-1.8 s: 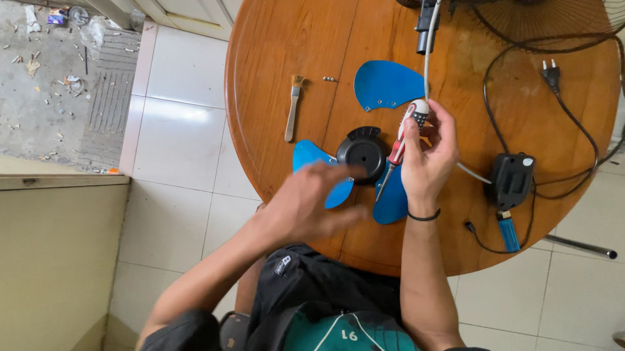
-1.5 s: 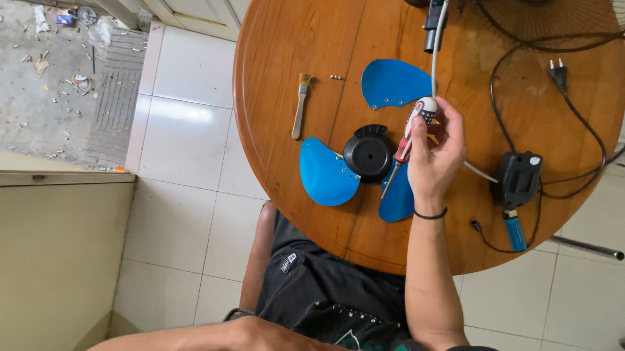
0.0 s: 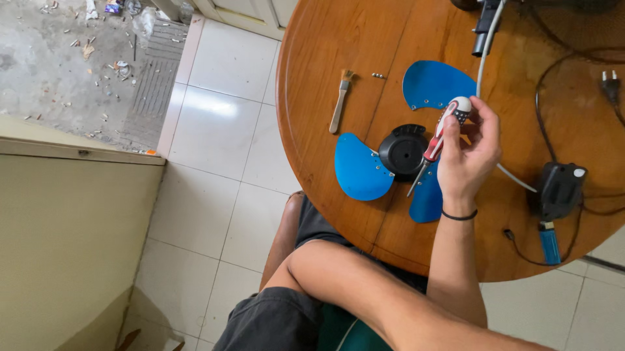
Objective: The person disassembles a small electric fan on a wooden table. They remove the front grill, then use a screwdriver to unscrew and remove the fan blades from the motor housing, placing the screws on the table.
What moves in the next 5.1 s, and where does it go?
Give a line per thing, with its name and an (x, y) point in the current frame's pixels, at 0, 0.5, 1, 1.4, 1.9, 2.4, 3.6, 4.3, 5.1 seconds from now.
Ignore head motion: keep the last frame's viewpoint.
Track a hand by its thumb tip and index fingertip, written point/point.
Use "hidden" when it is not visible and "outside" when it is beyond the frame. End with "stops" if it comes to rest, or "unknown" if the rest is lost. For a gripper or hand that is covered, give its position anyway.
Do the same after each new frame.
stars-and-stripes screwdriver: (439, 139) (442, 142) (473, 144) (476, 134) (471, 136) (468, 137) (449, 128) (461, 125) (455, 124)
black fan hub with blue blades: (404, 160) (404, 160) (395, 170) (403, 164) stops
left hand: outside (360, 260)/(413, 254) (385, 186)/(397, 148) (394, 184)/(381, 143) (395, 184)/(382, 142) (398, 182)/(387, 139) (412, 179)/(394, 132) stops
right hand: (448, 118)/(465, 102) (460, 121)/(481, 105) (498, 126)/(518, 110) (513, 134)/(532, 124) (493, 136)/(519, 126) (486, 137)/(516, 126) (460, 120)/(490, 103) (476, 124)/(490, 101) (490, 124)/(492, 108)

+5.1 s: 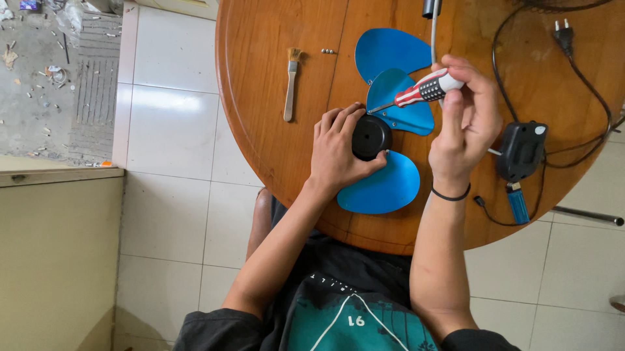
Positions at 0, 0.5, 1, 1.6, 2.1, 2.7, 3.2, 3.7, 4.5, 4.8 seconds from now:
stars-and-stripes screwdriver: (418, 93) (410, 105) (418, 96) (417, 101) (413, 93) (411, 94) (410, 94) (413, 95) (415, 99) (414, 120)
right hand: (452, 89)/(453, 72) (422, 87)/(460, 70) (453, 95)/(465, 80) (440, 85)/(459, 80) (444, 90)/(451, 67) (442, 92)/(450, 62) (431, 95)/(456, 69) (431, 88)/(451, 67) (452, 105)/(453, 82) (456, 99)/(457, 126)

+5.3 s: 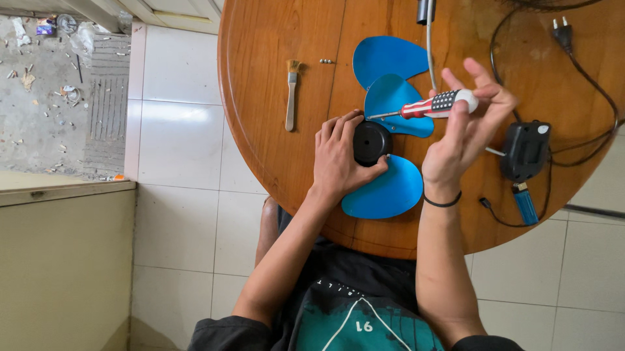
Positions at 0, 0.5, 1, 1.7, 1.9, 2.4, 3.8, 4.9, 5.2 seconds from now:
stars-and-stripes screwdriver: (425, 108) (427, 106) (422, 105) (411, 101) (413, 101) (445, 100) (421, 104) (459, 106) (452, 104)
left hand: (382, 160)/(360, 117) (384, 159)/(361, 117) (383, 161)/(361, 118) (357, 115)/(364, 115) (360, 113)/(364, 116) (367, 110)/(363, 109) (339, 68)/(330, 42) (395, 158)/(369, 90) (391, 156)/(366, 94)
right hand: (458, 103)/(478, 91) (463, 102)/(469, 78) (451, 100)/(460, 72) (428, 106)/(448, 80) (431, 107)/(454, 80) (470, 108)/(507, 86) (437, 110)/(477, 91) (482, 108)/(526, 85) (473, 108)/(510, 88)

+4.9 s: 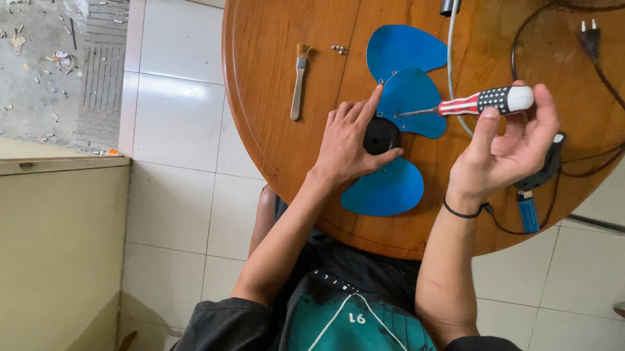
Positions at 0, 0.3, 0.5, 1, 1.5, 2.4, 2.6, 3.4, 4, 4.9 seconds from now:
stars-and-stripes screwdriver: (469, 104) (461, 102) (459, 102) (439, 92) (446, 94) (429, 86) (441, 88) (446, 95) (450, 93) (438, 95)
left hand: (397, 152)/(377, 80) (393, 150)/(373, 84) (395, 149)/(374, 85) (395, 147)/(373, 88) (392, 146)/(370, 89) (389, 147)/(369, 89) (389, 147)/(368, 89) (388, 149)/(368, 91) (389, 148)/(368, 91) (384, 149)/(364, 91)
right hand: (492, 109)/(540, 88) (483, 107)/(523, 90) (478, 106)/(518, 86) (443, 77)/(483, 62) (457, 67)/(495, 59) (451, 73)/(469, 47) (482, 82)/(481, 49) (486, 80)/(498, 71) (482, 85)/(507, 61) (459, 85)/(486, 69)

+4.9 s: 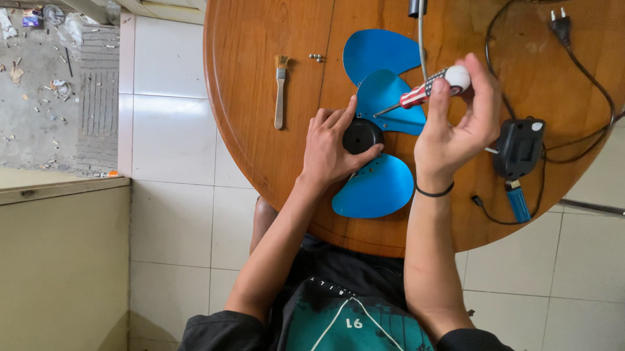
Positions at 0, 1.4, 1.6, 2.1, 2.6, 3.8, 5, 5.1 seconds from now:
stars-and-stripes screwdriver: (423, 93) (413, 97) (412, 95) (418, 95) (419, 105) (432, 100) (449, 100) (455, 102)
left hand: (378, 150)/(353, 94) (375, 150)/(350, 96) (375, 150)/(351, 96) (375, 148)/(349, 94) (378, 129)/(369, 117) (375, 125)/(370, 118) (376, 120)/(370, 119) (377, 119)/(371, 119)
right hand: (443, 81)/(467, 64) (432, 87)/(437, 73) (425, 87)/(442, 68) (437, 84)/(456, 69) (424, 91)/(463, 88) (463, 101)/(474, 73) (470, 105)/(509, 88) (482, 108)/(524, 90)

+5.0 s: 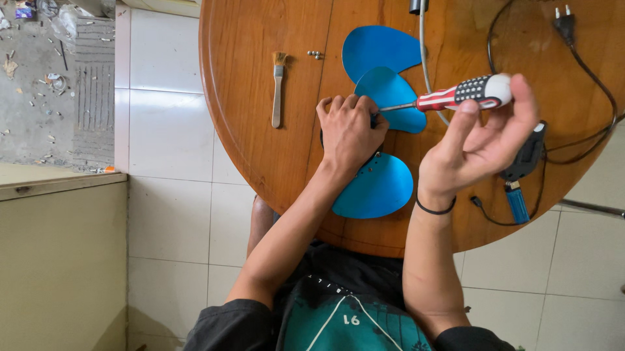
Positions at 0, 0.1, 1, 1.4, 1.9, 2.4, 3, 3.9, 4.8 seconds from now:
stars-and-stripes screwdriver: (449, 98) (456, 99) (435, 95) (435, 97) (435, 100) (441, 97) (470, 110) (444, 113) (440, 115)
left hand: (375, 116)/(369, 116) (377, 116)/(371, 115) (324, 79)/(325, 74) (321, 56)/(318, 36) (320, 64)/(315, 40) (323, 58)/(321, 28) (337, 81)/(324, 47) (390, 155)/(357, 95) (390, 153)/(358, 93)
right hand: (471, 103)/(511, 86) (483, 106)/(526, 88) (470, 99)/(506, 81) (469, 102)/(504, 84) (468, 103)/(503, 88) (476, 99)/(515, 80) (493, 115)/(534, 97) (462, 114)/(495, 93) (453, 114)/(487, 97)

